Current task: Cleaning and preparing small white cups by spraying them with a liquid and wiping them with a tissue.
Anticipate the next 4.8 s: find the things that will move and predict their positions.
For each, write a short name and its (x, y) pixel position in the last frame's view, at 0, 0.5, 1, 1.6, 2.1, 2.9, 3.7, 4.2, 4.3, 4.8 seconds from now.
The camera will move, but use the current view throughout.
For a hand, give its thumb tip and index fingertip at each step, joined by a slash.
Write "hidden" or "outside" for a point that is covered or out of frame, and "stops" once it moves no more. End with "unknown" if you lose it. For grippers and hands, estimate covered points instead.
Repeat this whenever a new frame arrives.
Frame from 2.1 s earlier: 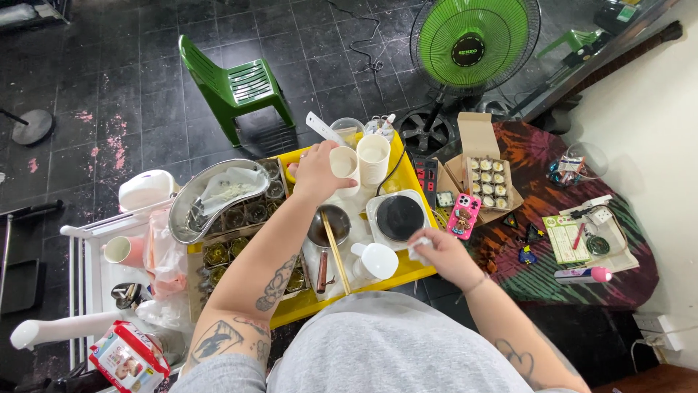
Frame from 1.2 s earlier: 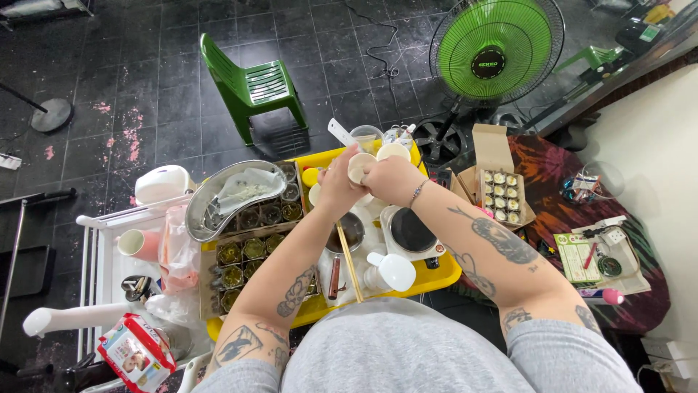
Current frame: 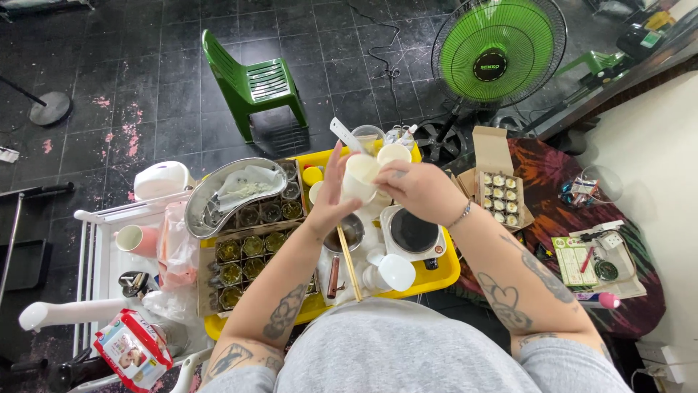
small white paper cup: (360, 178) (305, 221) (313, 247) (329, 241) (354, 244) (351, 246) (349, 229) (346, 234) (347, 234) (341, 236)
white spray bottle: (389, 274) (389, 274) (379, 273) (388, 275) (384, 272) (384, 272) (377, 276) (377, 282) (378, 281) (394, 276)
left hand: (366, 203)/(339, 142) (310, 238)/(303, 207) (290, 246)/(307, 226) (307, 231)/(334, 218) (332, 231)/(359, 223) (329, 234)/(356, 226) (331, 232)/(339, 211) (322, 228)/(358, 226) (323, 228)/(359, 228) (325, 228)/(354, 230)
right hand: (385, 188)/(379, 181) (417, 222)/(412, 208) (375, 302)/(369, 232) (385, 300)/(364, 260) (381, 294)/(394, 278) (383, 293)/(389, 277) (374, 290)/(374, 270) (376, 299)/(369, 269) (377, 297)/(371, 270) (384, 292)/(374, 257)

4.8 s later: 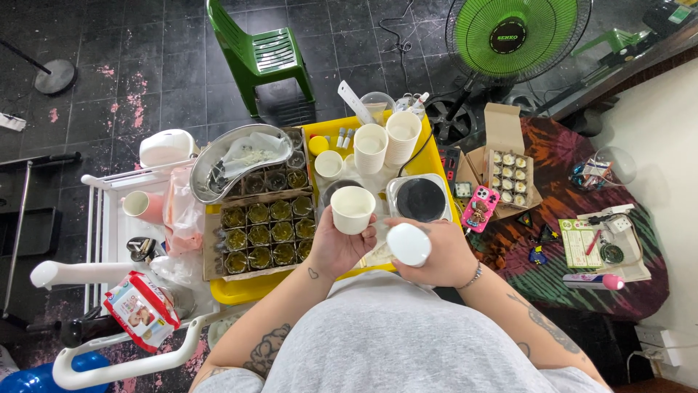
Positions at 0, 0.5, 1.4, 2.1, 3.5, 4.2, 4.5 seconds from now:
small white paper cup: (352, 210) (335, 207) (357, 206) (385, 222) (330, 248) (299, 239) (293, 233)
crumpled white tissue: hidden hidden (456, 220) (391, 196) (323, 253) (305, 225) (301, 246)
left hand: (336, 201)/(366, 204) (310, 196)/(348, 200) (344, 215)/(340, 190) (392, 253)/(383, 246) (336, 262)/(340, 240) (299, 266)/(290, 251) (303, 252)/(286, 215)
right hand: (395, 264)/(387, 229) (390, 251)/(392, 217) (455, 219)/(484, 212) (402, 193)/(375, 176) (330, 267)/(311, 261) (316, 227)/(300, 214) (314, 244)/(302, 221)

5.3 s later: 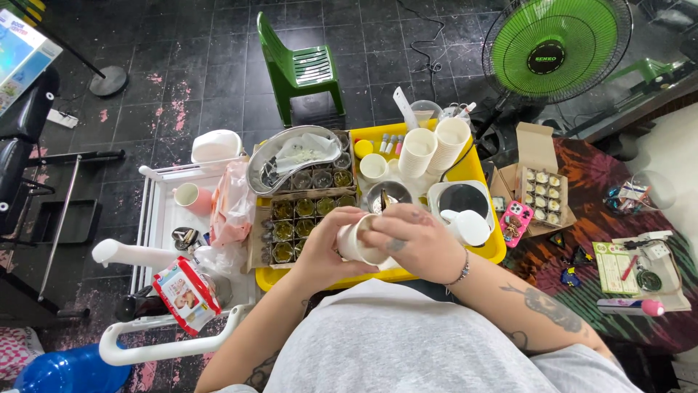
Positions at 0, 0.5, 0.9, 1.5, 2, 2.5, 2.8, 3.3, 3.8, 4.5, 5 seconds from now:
small white paper cup: (361, 240) (359, 236) (365, 233) (353, 231) (355, 233) (352, 229) (354, 230) (355, 226) (359, 235) (357, 234) (353, 232)
left hand: (375, 273)/(362, 219) (378, 262)/(365, 217) (381, 263)/(364, 208) (371, 265)/(354, 215) (351, 253)/(371, 210) (368, 263)/(357, 207) (377, 263)/(363, 216) (379, 256)/(358, 205) (362, 256)/(367, 210) (343, 229)/(358, 191) (346, 206)/(363, 193)
right hand: (382, 246)/(362, 237) (380, 249)/(375, 249) (374, 240)/(368, 237) (372, 247)/(363, 243) (383, 253)/(368, 247) (365, 243)/(363, 238) (373, 234)/(360, 229) (369, 235)/(366, 231) (391, 246)/(377, 251) (373, 255)/(368, 255) (384, 229)/(371, 214)

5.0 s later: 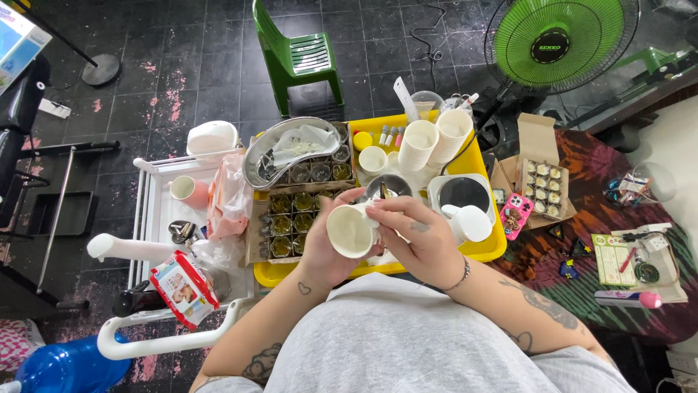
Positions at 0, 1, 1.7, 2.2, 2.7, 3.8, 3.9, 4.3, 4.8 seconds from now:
small white paper cup: (351, 230) (344, 238) (348, 235) (371, 283) (369, 254) (367, 239) (367, 237) (369, 244) (362, 243)
crumpled white tissue: (371, 213) (371, 259) (351, 268) (371, 251) (400, 246) (380, 217) (383, 220) (398, 235) (388, 232)
left hand: (344, 204)/(362, 191) (345, 231)/(319, 174) (339, 221)/(342, 183) (372, 264)/(364, 192) (368, 247)/(357, 199) (376, 239)/(365, 205) (372, 234)/(367, 207) (374, 237)/(377, 210) (378, 240)/(377, 200)
right hand: (382, 228)/(369, 213) (384, 270)/(362, 268) (381, 279)/(349, 281) (386, 251)/(366, 247) (415, 245)/(400, 236) (390, 230)/(378, 214) (388, 234)/(378, 219) (404, 234)/(397, 223) (391, 244)/(387, 233)

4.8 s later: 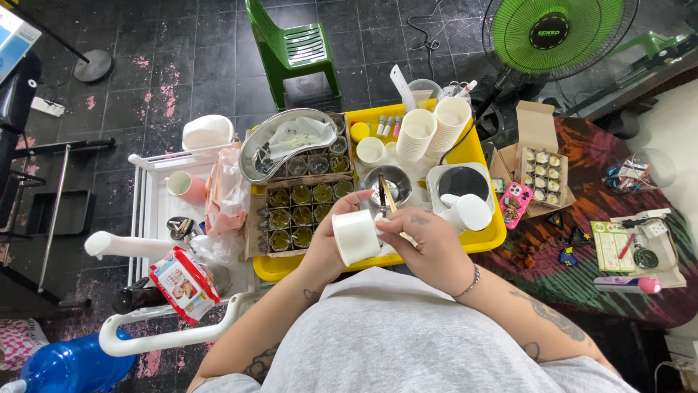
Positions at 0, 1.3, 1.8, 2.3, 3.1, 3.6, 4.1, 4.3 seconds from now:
small white paper cup: (356, 237) (381, 141) hidden hidden hidden hidden (371, 148) (371, 148)
small white paper cup: (419, 126) (419, 126) (419, 126) (423, 126) (425, 121) (421, 127) (385, 185) (392, 187)
crumpled white tissue: (382, 226) (519, 234) (522, 227) (518, 227) (513, 229) (522, 225) hidden hidden
left hand: (372, 233)/(371, 194) (375, 138)/(360, 125) (395, 134)/(395, 110) (432, 140)/(435, 93) (437, 139)/(445, 81) (441, 137)/(428, 74) (400, 204)/(395, 145) (403, 203)/(403, 150)
right hand: (384, 238)/(381, 226) (540, 238)/(534, 225) (541, 230)/(536, 218) (537, 230)/(532, 219) (532, 231)/(525, 219) (542, 225)/(538, 217) (458, 257)/(470, 205) (449, 247)/(459, 183)

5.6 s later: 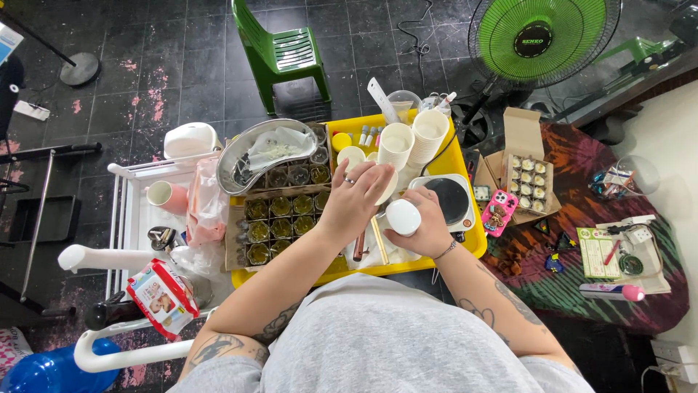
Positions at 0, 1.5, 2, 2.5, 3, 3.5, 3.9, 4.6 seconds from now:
small white paper cup: (383, 183) (383, 239) (369, 237) (366, 232) (359, 233) (354, 230) (359, 234) (354, 240)
white spray bottle: (402, 219) (436, 230) stops
left hand: (375, 202)/(391, 167) (387, 261)/(373, 191) (374, 254)/(352, 205) (371, 248)/(359, 206) (373, 254)/(353, 207) (375, 253)/(347, 226) (380, 269)/(357, 220) (348, 213)/(356, 216)
right hand: (387, 237)/(393, 214) (388, 255)/(377, 244) (381, 225)/(381, 225) (366, 231)/(369, 218) (361, 228)/(362, 219) (363, 237)/(359, 227) (366, 230)/(365, 228) (376, 230)/(364, 224)

